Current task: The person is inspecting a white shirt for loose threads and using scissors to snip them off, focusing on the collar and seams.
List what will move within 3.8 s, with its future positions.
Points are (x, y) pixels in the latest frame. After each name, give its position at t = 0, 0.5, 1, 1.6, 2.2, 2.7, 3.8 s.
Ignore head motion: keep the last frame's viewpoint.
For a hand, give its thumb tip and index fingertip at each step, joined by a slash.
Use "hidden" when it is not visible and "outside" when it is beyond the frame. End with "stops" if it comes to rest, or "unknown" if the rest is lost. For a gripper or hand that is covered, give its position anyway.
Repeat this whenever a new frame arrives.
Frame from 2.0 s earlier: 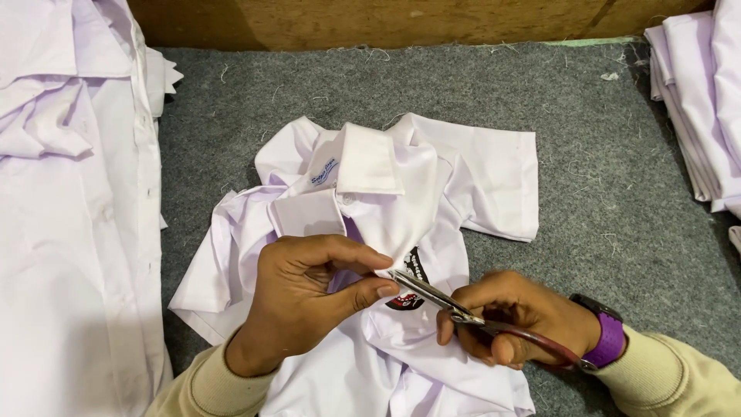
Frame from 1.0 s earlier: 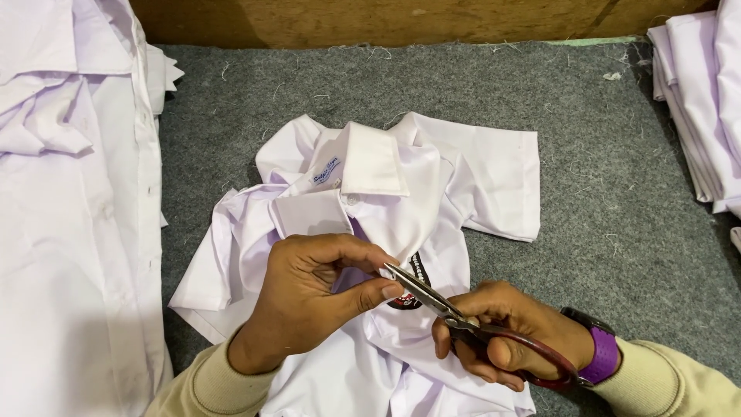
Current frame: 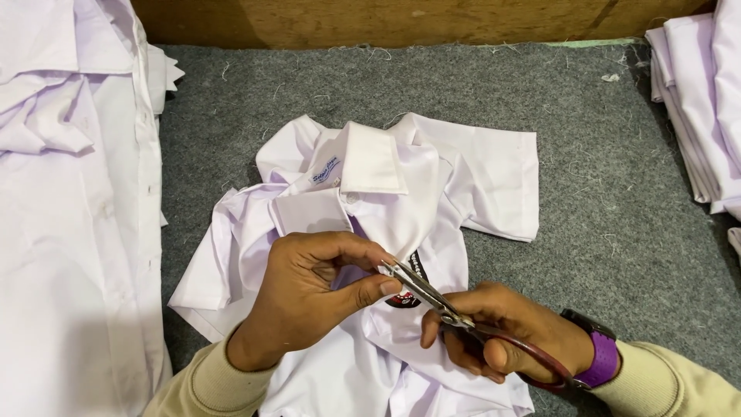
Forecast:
red-handled scissors: (471, 329) (467, 331) (464, 330) (485, 324) (484, 296) (479, 298) (476, 279)
left hand: (400, 287)/(393, 264) (400, 287)/(395, 267) (402, 286)/(400, 273) (384, 273)/(380, 247) (358, 252)/(379, 252) (369, 270)/(377, 278) (386, 282)/(361, 242)
right hand: (498, 354)/(426, 351) (488, 363)/(432, 352) (486, 351)/(436, 367) (468, 371)/(448, 299) (465, 329)/(461, 269) (453, 323)/(460, 267) (467, 281)/(473, 236)

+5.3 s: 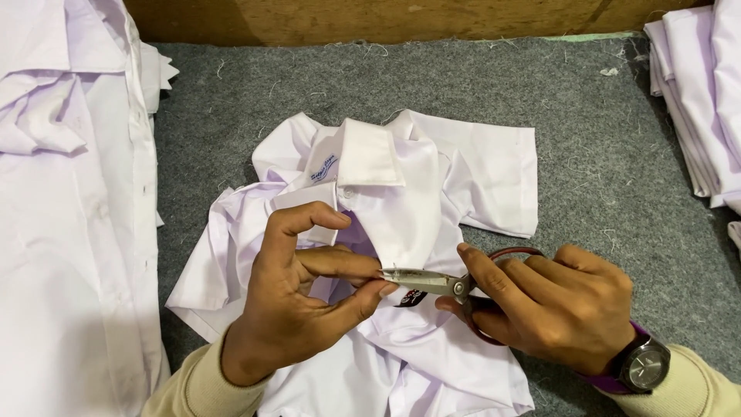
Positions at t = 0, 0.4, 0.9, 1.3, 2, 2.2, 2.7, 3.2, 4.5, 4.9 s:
red-handled scissors: (470, 290) (470, 286) (472, 287) (472, 287) (473, 289) (471, 288) (469, 287) (475, 289) (494, 326) (491, 321)
left hand: (387, 291)/(351, 231) (388, 281)/(351, 237) (391, 285)/(386, 257) (388, 281)/(382, 259) (390, 285)/(351, 235) (389, 283)/(352, 236) (388, 280)/(353, 242) (383, 273)/(376, 235) (384, 274)/(377, 261) (373, 267)/(380, 259)
right hand: (442, 308)/(467, 249) (444, 308)/(465, 250) (441, 298)/(469, 244) (448, 294)/(474, 247) (449, 303)/(474, 246) (441, 299)/(471, 243) (440, 308)/(467, 255) (444, 327)/(455, 257) (531, 349)/(461, 365) (526, 341)/(463, 363)

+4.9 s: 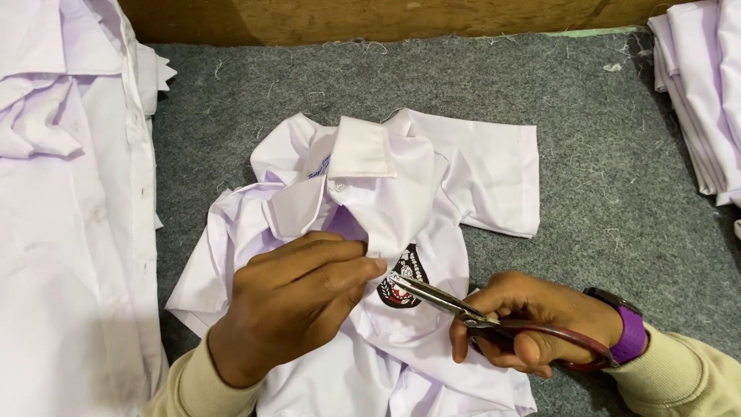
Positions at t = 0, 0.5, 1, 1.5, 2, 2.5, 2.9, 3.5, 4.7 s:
red-handled scissors: (491, 324) (490, 331) (485, 331) (479, 331) (477, 331) (472, 332) stops
left hand: (370, 269)/(377, 262) (363, 276)/(371, 275) (364, 285)/(371, 277) (369, 294)/(376, 287) (367, 288)/(374, 289) (379, 283)/(375, 293) (389, 291)/(382, 298) (395, 301)/(389, 304) (379, 303)/(380, 300)
right hand: (525, 346)/(462, 365) (527, 348)/(460, 374) (513, 354)/(445, 368) (512, 351)/(436, 368) (515, 346)/(439, 373) (512, 351)/(434, 370) (506, 347)/(427, 370) (506, 360)/(432, 371) (509, 352)/(427, 373)

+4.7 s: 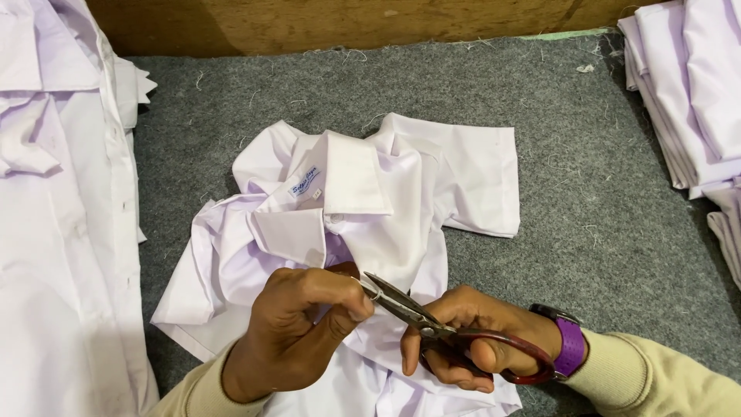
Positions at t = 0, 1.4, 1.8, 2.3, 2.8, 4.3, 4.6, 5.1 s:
red-handled scissors: (447, 336) (457, 293) (452, 295) (453, 298) (453, 301) stops
left hand: (359, 309)/(359, 306) (372, 288)/(373, 272) (369, 291)/(373, 274) (375, 291)/(375, 277) (381, 297)/(382, 283) (369, 298)/(373, 282) stops
right hand: (482, 353)/(410, 376) (435, 307)/(446, 257) (430, 308)/(446, 260) (426, 312)/(449, 260) (419, 318)/(447, 258) (418, 318)/(445, 258) (415, 322)/(448, 262) (415, 327)/(447, 271)

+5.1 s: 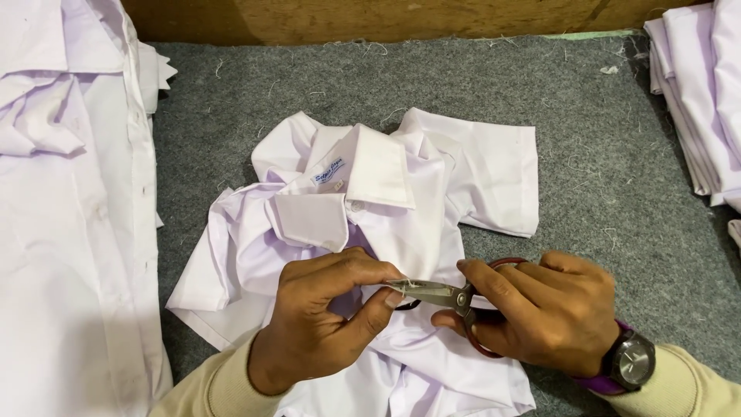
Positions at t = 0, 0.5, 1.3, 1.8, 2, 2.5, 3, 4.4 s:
white short-sleeved shirt with black badge: (377, 242) (378, 239) (377, 240) (377, 241) (377, 241) (378, 241) (378, 242) (358, 280)
red-handled scissors: (469, 301) (618, 156) (473, 298) (472, 299) (471, 299) (472, 300) (473, 301) (601, 157)
left hand: (396, 291)/(397, 278) (394, 287)/(398, 274) (395, 287)/(399, 274) (394, 287)/(397, 277) (395, 289)/(396, 278) (395, 290)/(399, 277) (392, 288)/(401, 281) (337, 245)/(341, 227)
right hand: (434, 322)/(468, 268) (656, 140)/(565, 139) (449, 325)/(455, 260) (438, 324)/(466, 257) (436, 326)/(464, 258) (437, 328)/(468, 258) (437, 322)/(470, 259) (434, 198)/(416, 164)

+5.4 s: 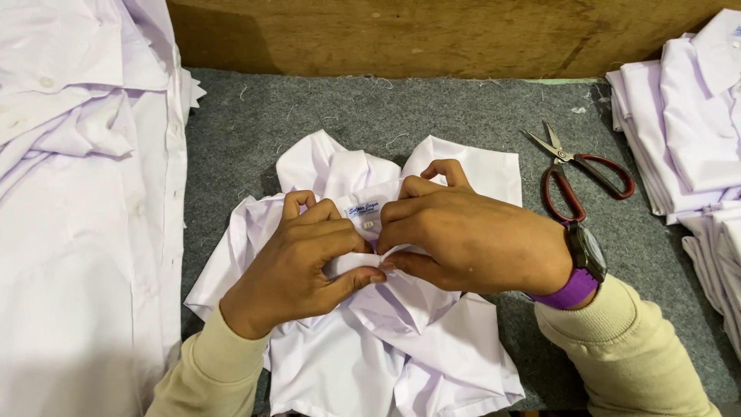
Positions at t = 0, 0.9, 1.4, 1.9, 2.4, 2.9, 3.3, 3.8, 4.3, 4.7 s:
white short-sleeved shirt with black badge: (370, 287) (364, 282) (373, 275) (366, 273) (366, 271) (365, 272) (362, 270) (361, 269) (363, 271) (368, 273)
left hand: (384, 278)/(365, 260) (361, 271)/(326, 258) (362, 221)/(356, 197) (317, 234)/(337, 214) (324, 208)/(330, 189) (354, 209)/(348, 193) (316, 209)/(336, 197) (313, 193)/(317, 180) (297, 188)/(302, 169) (355, 246)/(358, 245)
right hand: (388, 268)/(390, 264) (406, 292)/(395, 245) (389, 213)/(397, 220) (430, 202)/(411, 207) (447, 185)/(420, 162) (393, 199)/(385, 180) (386, 196)/(365, 172) (405, 170)/(384, 127) (389, 245)/(395, 239) (393, 240)/(398, 233)

